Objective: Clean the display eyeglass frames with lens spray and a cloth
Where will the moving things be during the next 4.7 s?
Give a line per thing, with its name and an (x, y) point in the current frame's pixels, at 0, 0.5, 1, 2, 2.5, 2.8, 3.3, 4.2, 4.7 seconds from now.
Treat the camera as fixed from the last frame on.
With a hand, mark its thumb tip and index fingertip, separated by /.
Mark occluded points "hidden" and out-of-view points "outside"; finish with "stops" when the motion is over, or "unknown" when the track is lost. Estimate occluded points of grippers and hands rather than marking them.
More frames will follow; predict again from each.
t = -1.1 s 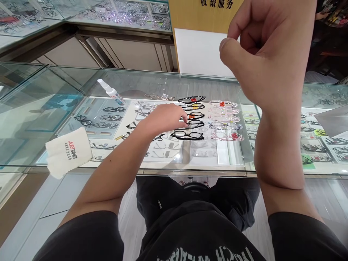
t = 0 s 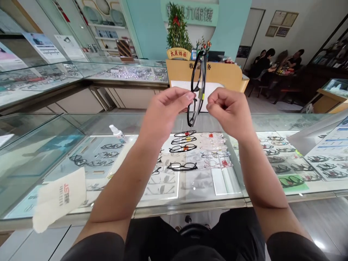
black eyeglasses with yellow-green tag: (197, 88) (188, 93) (190, 96) (191, 98) (193, 96) (179, 86) (177, 86) (193, 93) (197, 91)
left hand: (194, 94)/(193, 98) (189, 97)/(186, 101) (190, 102)/(186, 103) (191, 104)/(188, 103) (192, 103)/(187, 104) (180, 94)/(176, 96) (179, 93)/(174, 96) (173, 105)/(172, 100) unknown
right hand: (207, 106)/(216, 111) (192, 105)/(197, 108) (192, 108)/(200, 110) (204, 99)/(198, 94) (201, 103)/(192, 94) (208, 100)/(200, 95) (204, 105)/(199, 98) (189, 113)/(187, 100) (195, 111)/(192, 97)

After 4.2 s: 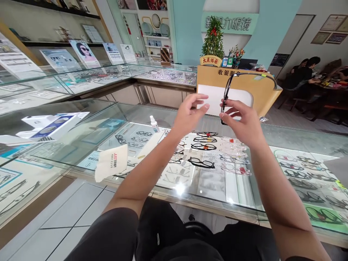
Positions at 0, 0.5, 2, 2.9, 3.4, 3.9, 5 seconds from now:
black eyeglasses with yellow-green tag: (227, 97) (231, 96) (223, 106) (231, 99) (232, 97) (230, 100) (229, 100)
small white spray bottle: (154, 124) hidden (203, 108) (212, 113) (201, 102) hidden (162, 121)
right hand: (220, 114)/(219, 103) (225, 113)/(224, 101) (220, 115)/(215, 114) (230, 106)/(224, 100) (233, 104)/(225, 99) (232, 105)/(224, 100) (230, 106)/(223, 102)

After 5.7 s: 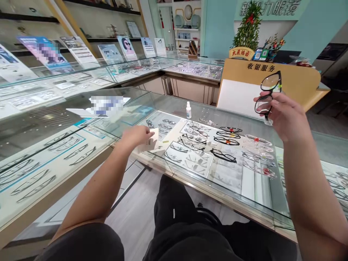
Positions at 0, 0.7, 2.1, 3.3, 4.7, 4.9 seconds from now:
black eyeglasses with yellow-green tag: (268, 94) (268, 94) (270, 93) (263, 97) (254, 99) (254, 99)
cream cleaning cloth: (149, 140) (156, 146) hidden (254, 89) (250, 96) (250, 95)
left hand: (155, 133)/(149, 139) (162, 142)/(157, 141) unknown
right hand: (267, 102)/(262, 96) (268, 103)/(263, 96) (269, 102)/(265, 98) (260, 103)/(252, 102) (252, 105)/(244, 105) (252, 105)/(243, 105)

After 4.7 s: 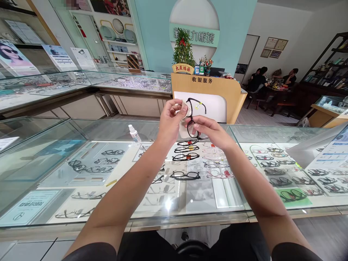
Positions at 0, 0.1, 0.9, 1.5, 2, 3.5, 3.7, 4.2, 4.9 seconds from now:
black eyeglasses with yellow-green tag: (192, 118) (192, 118) (195, 120) (197, 120) (196, 121) (193, 121) (187, 134) (188, 133) (199, 114)
cream cleaning cloth: (183, 120) (183, 120) (187, 119) (188, 121) (188, 118) (170, 135) (163, 139) (176, 148) (194, 134)
left hand: (190, 106)/(181, 104) (191, 106)/(183, 103) (197, 114)/(190, 112) (196, 111)/(192, 113) (189, 104)/(189, 115) (181, 109)/(177, 120) (182, 120)/(173, 130) (186, 142)/(177, 141) (204, 119)/(191, 128)
right hand: (192, 125)/(186, 125) (192, 125)/(186, 125) (196, 120)/(190, 125) (198, 119)/(193, 128) (195, 120)/(191, 131) (195, 128)/(193, 132) (193, 136)/(193, 142) (197, 132)/(191, 136) (200, 115)/(198, 118)

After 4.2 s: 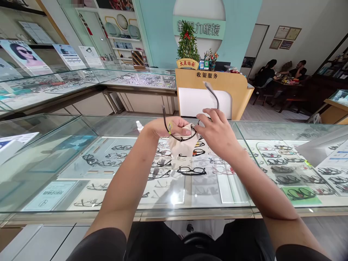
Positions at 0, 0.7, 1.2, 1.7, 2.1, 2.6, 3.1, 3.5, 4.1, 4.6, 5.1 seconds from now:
black eyeglasses with yellow-green tag: (195, 128) (206, 110) (207, 110) (204, 113) (205, 114) (220, 101) (213, 107) stops
cream cleaning cloth: (182, 144) (200, 130) (201, 132) (197, 134) (198, 132) (195, 117) (199, 126) (201, 122) stops
left hand: (193, 138)/(183, 136) (211, 114)/(197, 123) (212, 113)/(198, 123) (209, 124)/(203, 123) (208, 116)/(197, 125) (193, 102)/(196, 105) (204, 109)/(201, 120) (209, 109)/(204, 121) (216, 121)/(210, 119) (212, 113)/(210, 118) (208, 108)/(206, 119)
right hand: (203, 127)/(197, 132) (207, 111)/(204, 114) (208, 109)/(206, 114) (209, 115)/(201, 113) (210, 114)/(202, 114) (216, 108)/(215, 106) (214, 109)/(211, 109) (210, 110)/(208, 111) (211, 108)/(208, 109) (214, 105)/(208, 107) (211, 106)/(207, 107)

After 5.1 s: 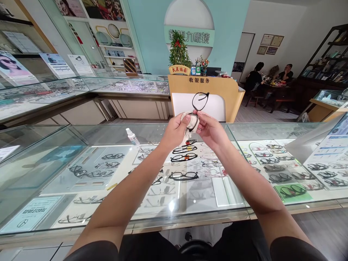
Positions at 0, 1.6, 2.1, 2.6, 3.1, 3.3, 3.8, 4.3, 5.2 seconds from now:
black eyeglasses with yellow-green tag: (197, 112) (201, 109) (195, 113) (196, 111) (208, 105) (211, 102) (210, 103) (209, 108) (209, 116)
cream cleaning cloth: (190, 126) hidden (184, 128) (187, 130) (183, 129) (171, 126) (110, 135) (107, 150) (101, 186)
right hand: (197, 112)/(194, 112) (200, 110)/(200, 110) (193, 115)/(193, 117) (195, 114)/(193, 116) (210, 103)/(206, 105) (213, 102)/(210, 104) (213, 104)/(211, 109) (212, 107)/(210, 114) (212, 115)/(213, 120)

